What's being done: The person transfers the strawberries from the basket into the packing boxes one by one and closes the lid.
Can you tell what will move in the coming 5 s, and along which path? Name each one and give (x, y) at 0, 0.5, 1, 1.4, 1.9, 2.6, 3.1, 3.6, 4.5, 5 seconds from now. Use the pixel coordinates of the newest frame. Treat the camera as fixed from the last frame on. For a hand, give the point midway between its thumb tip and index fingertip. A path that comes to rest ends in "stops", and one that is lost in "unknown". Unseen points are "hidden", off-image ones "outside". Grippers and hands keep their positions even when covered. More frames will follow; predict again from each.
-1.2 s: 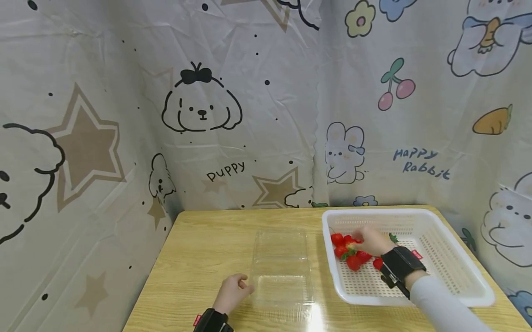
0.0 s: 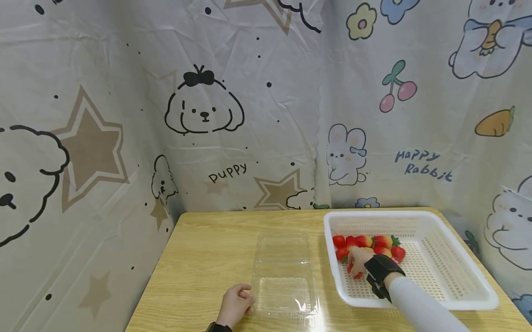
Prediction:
small red strawberry: (355, 270) (347, 235) (301, 229) (278, 259) (274, 278) stops
right hand: (342, 267) (334, 236) (291, 228) (269, 258) (267, 278) (267, 283) (263, 278) (290, 208) (328, 250) unknown

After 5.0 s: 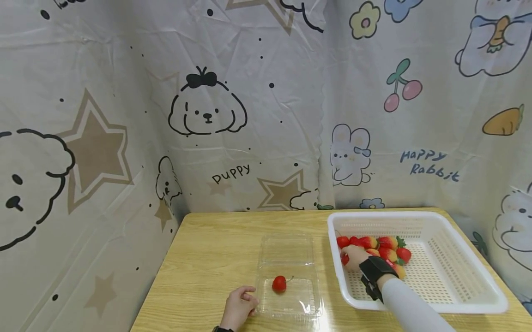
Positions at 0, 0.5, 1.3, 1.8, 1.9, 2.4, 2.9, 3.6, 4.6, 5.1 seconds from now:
small red strawberry: (345, 249) (345, 246) (299, 246) (283, 283) (284, 287) (286, 290) (285, 290) (290, 283) stops

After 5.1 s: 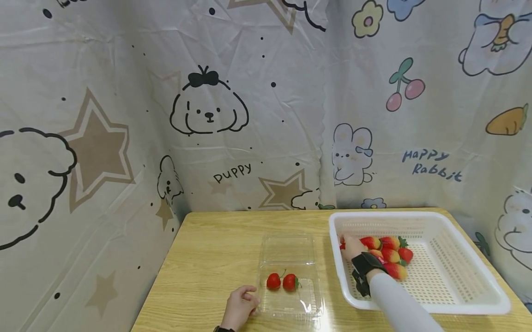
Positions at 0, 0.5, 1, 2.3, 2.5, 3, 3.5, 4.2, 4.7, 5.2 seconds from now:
small red strawberry: hidden (345, 246) (344, 218) (284, 290) (286, 293) (288, 292) (286, 286) stops

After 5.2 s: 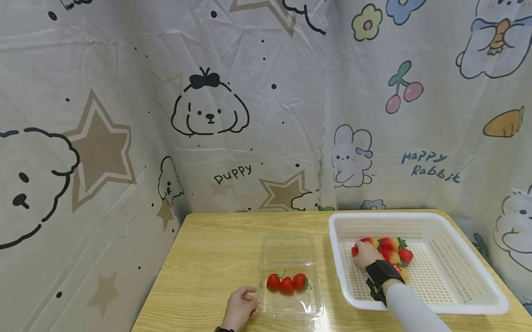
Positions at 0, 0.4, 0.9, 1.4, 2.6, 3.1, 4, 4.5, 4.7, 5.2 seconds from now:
large red-yellow strawberry: (356, 251) (355, 250) (340, 220) (292, 250) (282, 301) (287, 306) stops
right hand: (346, 251) (346, 247) (329, 217) (283, 249) (277, 299) (271, 284) (352, 218) (363, 255) (361, 261) (358, 260)

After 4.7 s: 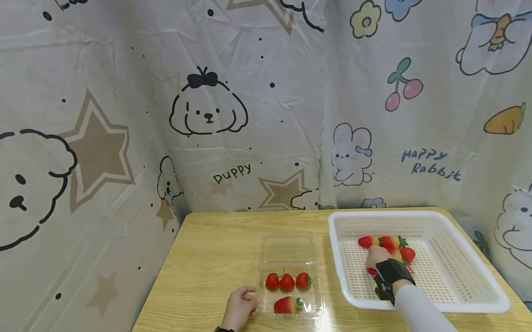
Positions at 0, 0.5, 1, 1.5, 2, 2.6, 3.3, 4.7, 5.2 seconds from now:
large red-yellow strawberry: (372, 269) (372, 269) (359, 232) (327, 216) (287, 244) (281, 285) (282, 294) (276, 304) (276, 304)
right hand: (361, 260) (358, 259) (347, 225) (314, 211) (274, 242) (270, 285) (272, 294) (330, 207) (354, 238)

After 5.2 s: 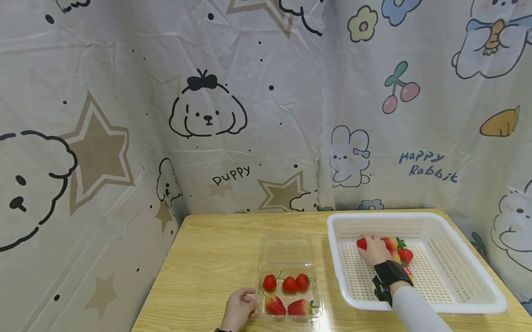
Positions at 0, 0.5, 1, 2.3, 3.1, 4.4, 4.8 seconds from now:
large red-yellow strawberry: (364, 243) (363, 243) (363, 247) (338, 207) (271, 271) (283, 298) (287, 298)
right hand: (352, 239) (354, 242) (354, 244) (325, 205) (261, 268) (270, 293) (285, 237)

